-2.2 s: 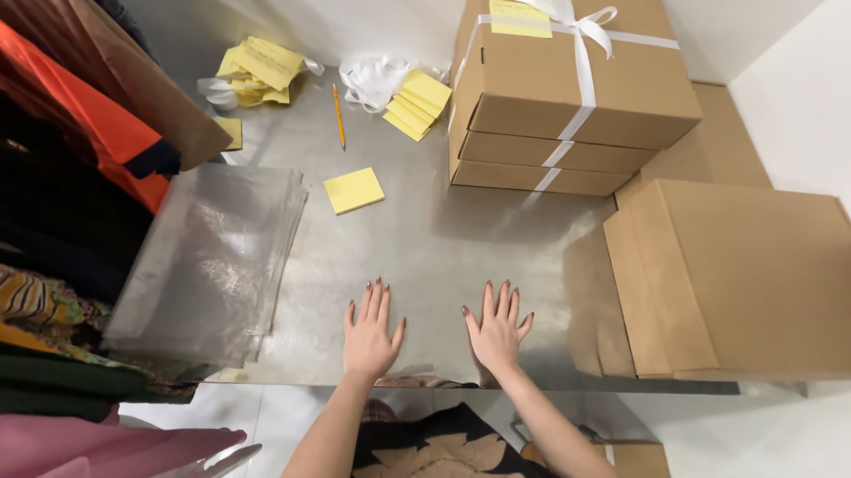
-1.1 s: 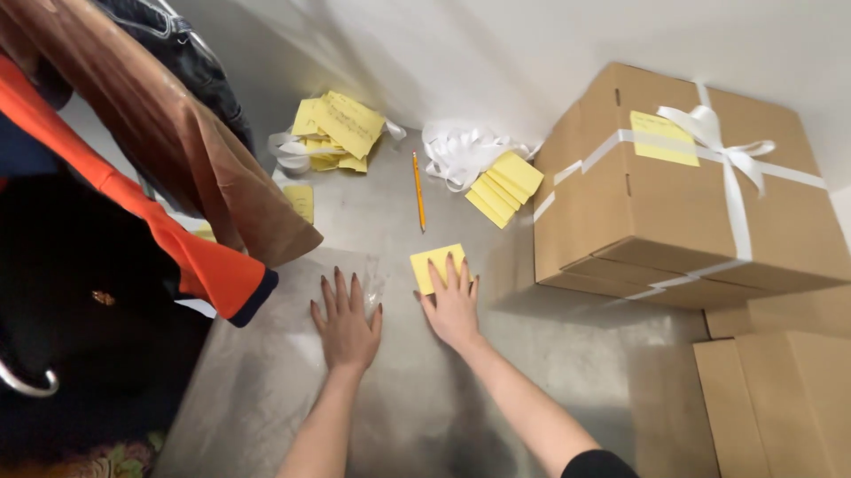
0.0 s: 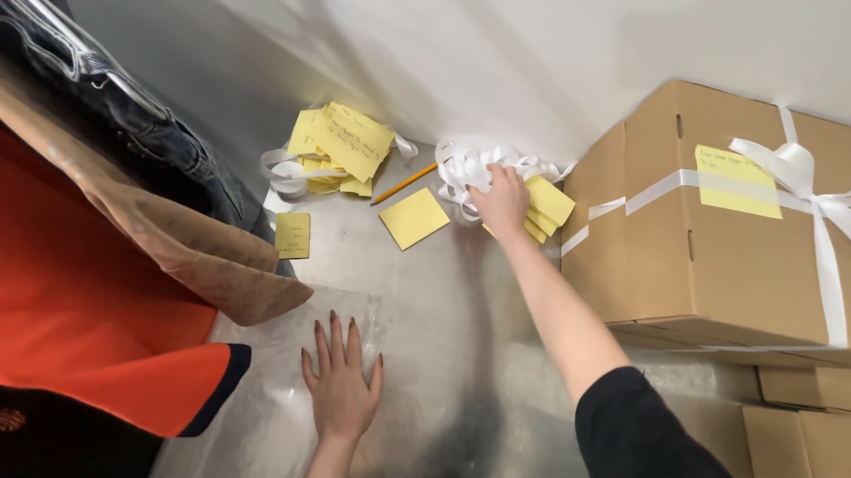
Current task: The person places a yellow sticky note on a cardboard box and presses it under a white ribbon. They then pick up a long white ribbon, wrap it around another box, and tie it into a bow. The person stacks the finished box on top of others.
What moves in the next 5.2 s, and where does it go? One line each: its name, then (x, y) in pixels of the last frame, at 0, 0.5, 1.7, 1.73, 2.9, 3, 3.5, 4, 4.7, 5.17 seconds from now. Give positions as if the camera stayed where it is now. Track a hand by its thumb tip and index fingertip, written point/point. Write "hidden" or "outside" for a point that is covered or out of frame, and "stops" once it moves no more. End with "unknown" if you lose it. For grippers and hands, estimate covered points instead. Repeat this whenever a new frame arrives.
long white ribbon: (476, 175) (475, 176) (657, 284) (658, 308) (606, 451) (598, 448) (534, 477) outside (500, 424) (477, 430)
fanned stack of yellow sticky pads: (543, 210) (543, 210) (543, 210) (543, 210) (543, 210) (543, 210) (543, 210) (543, 210) (520, 281) (530, 292)
left hand: (379, 357)/(352, 322) (378, 356)/(352, 320) (438, 354)/(393, 310) (457, 354)/(409, 303) (505, 446)/(501, 438) (494, 463)/(486, 459) outside outside (310, 474)/(309, 467) outside
right hand: (471, 188)/(489, 169) (475, 180)/(479, 182) outside outside outside outside outside/(772, 464) outside (770, 477)/outside (815, 444)/(808, 466)

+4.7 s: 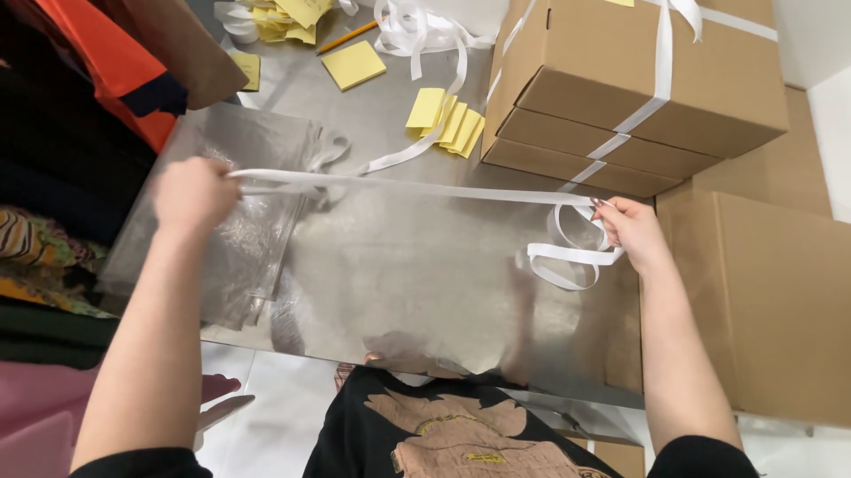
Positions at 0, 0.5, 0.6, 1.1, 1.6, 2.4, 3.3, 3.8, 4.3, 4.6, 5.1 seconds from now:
long white ribbon: (399, 186) (374, 175) (383, 181) (416, 237) (409, 240) (432, 232) (414, 219) (406, 235) stops
left hand: (235, 184)/(236, 184) (108, 155)/(102, 140) (189, 176)/(123, 142) (385, 226)/(370, 194) (380, 259)/(370, 227) (344, 228)/(325, 203) (348, 231)/(329, 204) (332, 235)/(321, 206) (342, 231)/(326, 202) (350, 238)/(345, 217) (330, 234)/(324, 213)
right hand: (598, 202)/(594, 216) (638, 182)/(631, 199) (613, 190)/(608, 202) (583, 225)/(584, 231) (581, 234)/(583, 237) (565, 252)/(581, 223) (545, 238)/(565, 210) (507, 254)/(523, 235) (507, 247)/(529, 229) (472, 245)/(491, 224) (478, 251)/(496, 227)

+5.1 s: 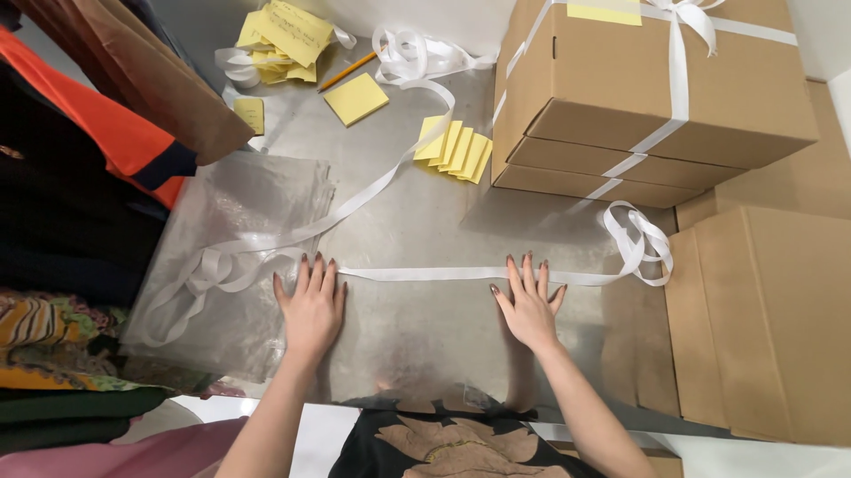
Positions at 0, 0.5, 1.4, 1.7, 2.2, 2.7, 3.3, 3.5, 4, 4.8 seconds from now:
long white ribbon: (412, 274) (411, 268) (431, 267) (443, 266) (454, 261) (452, 251) (446, 250) (505, 271) stops
flat brown cardboard box: (791, 325) (791, 325) (791, 325) (791, 325) (791, 325) (791, 325) (791, 325) (791, 325) (791, 325) outside
left hand: (342, 283)/(334, 262) (327, 271)/(322, 269) (399, 283)/(377, 255) (392, 277)/(373, 252) (385, 269)/(366, 240) (380, 261)/(360, 230) (378, 259)/(354, 228) (414, 250)/(392, 216) (721, 328)/(673, 300) outside/(782, 352)
right hand: (494, 287)/(509, 259) (492, 287)/(508, 259) (492, 286)/(506, 257) (524, 277)/(542, 258) (549, 286)/(569, 261) (559, 280)/(579, 256) (567, 262)/(585, 252) (617, 280)/(638, 255) outside outside

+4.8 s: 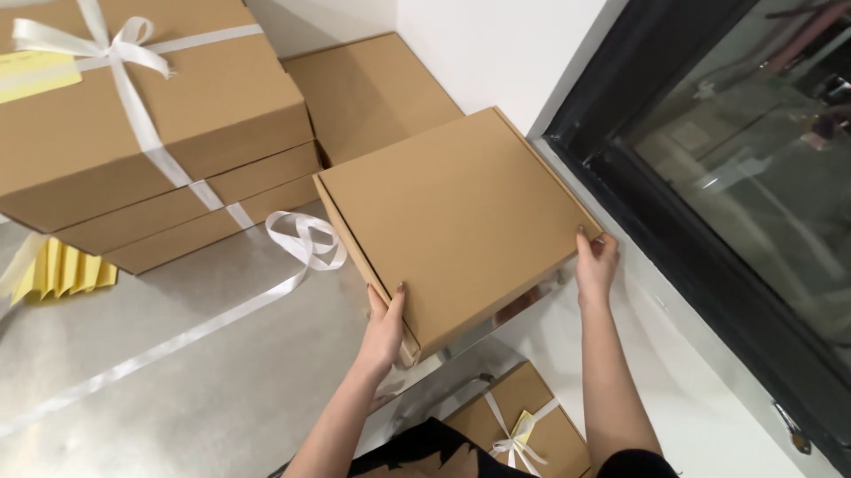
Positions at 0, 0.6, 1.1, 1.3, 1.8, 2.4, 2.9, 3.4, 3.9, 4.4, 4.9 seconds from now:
long white ribbon: (153, 353) (153, 353) (153, 353) (153, 353) (153, 353) (153, 353) outside outside outside outside outside
flat brown cardboard box: (459, 226) (451, 257) (437, 262) (386, 293) (115, 393) (103, 378) stops
left hand: (404, 279)/(371, 281) (360, 316)/(338, 312) (314, 350)/(312, 325) (225, 401)/(246, 378) outside outside outside outside outside outside outside
right hand: (575, 231)/(595, 234) (585, 274)/(597, 274) (569, 281)/(565, 278) (541, 326)/(540, 299) (314, 362)/(321, 342) (252, 365)/(275, 342) (282, 278)/(306, 281) (292, 269)/(292, 266) (289, 239)/(284, 245) (187, 171)/(181, 192) outside

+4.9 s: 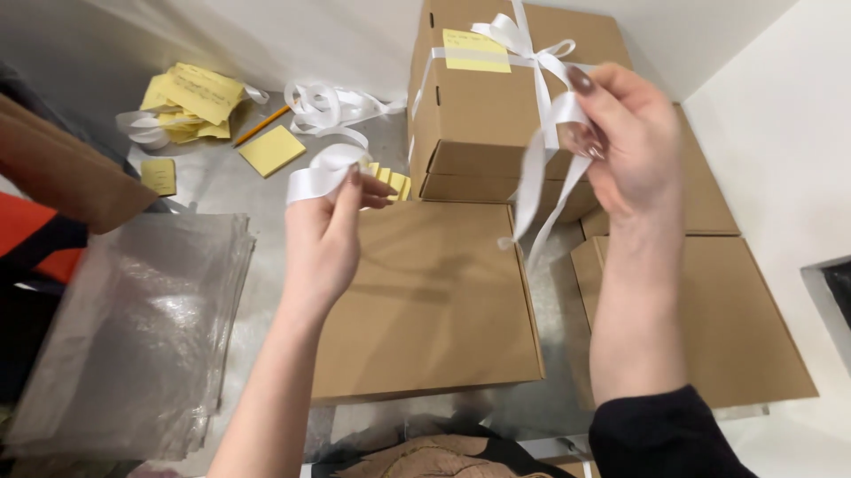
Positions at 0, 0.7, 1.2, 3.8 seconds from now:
long white ribbon: (326, 173) (214, 150) (231, 165) (334, 337)
left hand: (353, 171)/(385, 195) (264, 147)/(318, 150) (335, 157)/(355, 139) (374, 426)/(369, 458)
right hand: (577, 82)/(571, 88) (290, 17)/outside (339, 250)/(323, 204) unknown

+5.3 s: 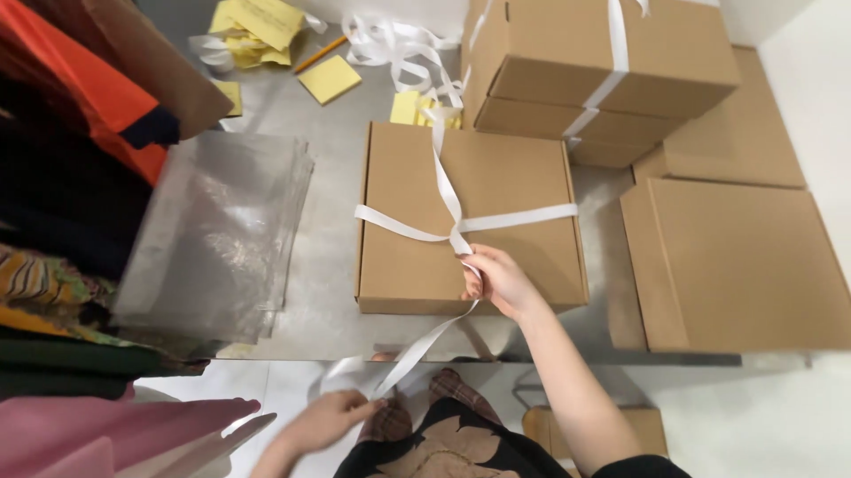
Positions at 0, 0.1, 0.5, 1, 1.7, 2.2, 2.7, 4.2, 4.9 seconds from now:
long white ribbon: (456, 232) (454, 232) (463, 229) (468, 220) (462, 200) (458, 193) (456, 199) (462, 207) (462, 207)
left hand: (380, 395)/(370, 413) (369, 386)/(367, 388) (453, 178)/(421, 191) (436, 163)/(434, 168) (442, 133)/(443, 140) (427, 113)/(429, 119) (436, 116)/(434, 119) (341, 204)/(344, 185) (363, 198)/(368, 196)
right hand: (461, 258)/(467, 267) (457, 262)/(463, 272) (466, 279)/(461, 286) (490, 292)/(488, 308) (476, 271)/(476, 290) (472, 277)/(474, 304) (469, 293)/(467, 326) (598, 246)/(608, 249) (559, 192)/(546, 205)

